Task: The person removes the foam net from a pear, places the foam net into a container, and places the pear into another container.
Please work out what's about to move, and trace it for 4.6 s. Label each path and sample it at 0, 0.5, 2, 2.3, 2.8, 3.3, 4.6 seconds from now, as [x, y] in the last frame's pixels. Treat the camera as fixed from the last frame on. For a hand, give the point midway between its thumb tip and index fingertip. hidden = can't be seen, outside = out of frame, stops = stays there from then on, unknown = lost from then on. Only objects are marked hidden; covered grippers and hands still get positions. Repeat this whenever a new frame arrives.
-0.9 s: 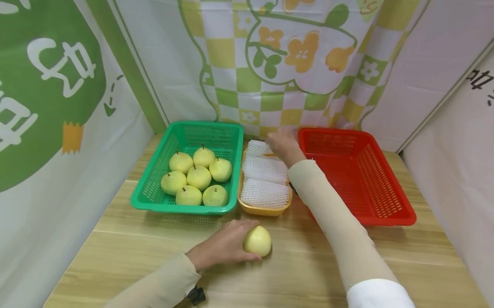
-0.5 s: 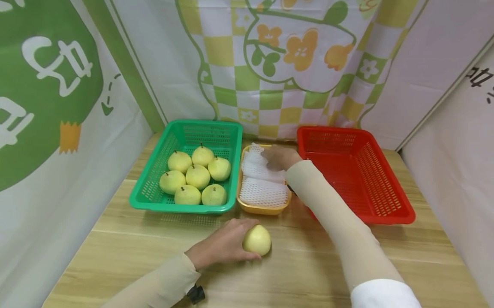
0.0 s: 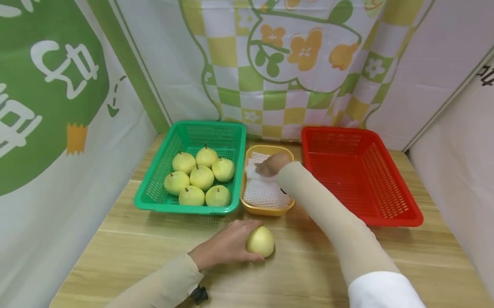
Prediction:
yellow-green pear: [261, 242] [262, 240] [263, 241] [265, 242] [252, 220] [229, 142] [231, 151]
white foam net: [258, 163] [262, 158] [272, 157] stops
left hand: [256, 238] [258, 237] [260, 237] [261, 239] [250, 219] [225, 144] [228, 151]
right hand: [253, 166] [251, 153] [295, 192] [294, 193] unknown

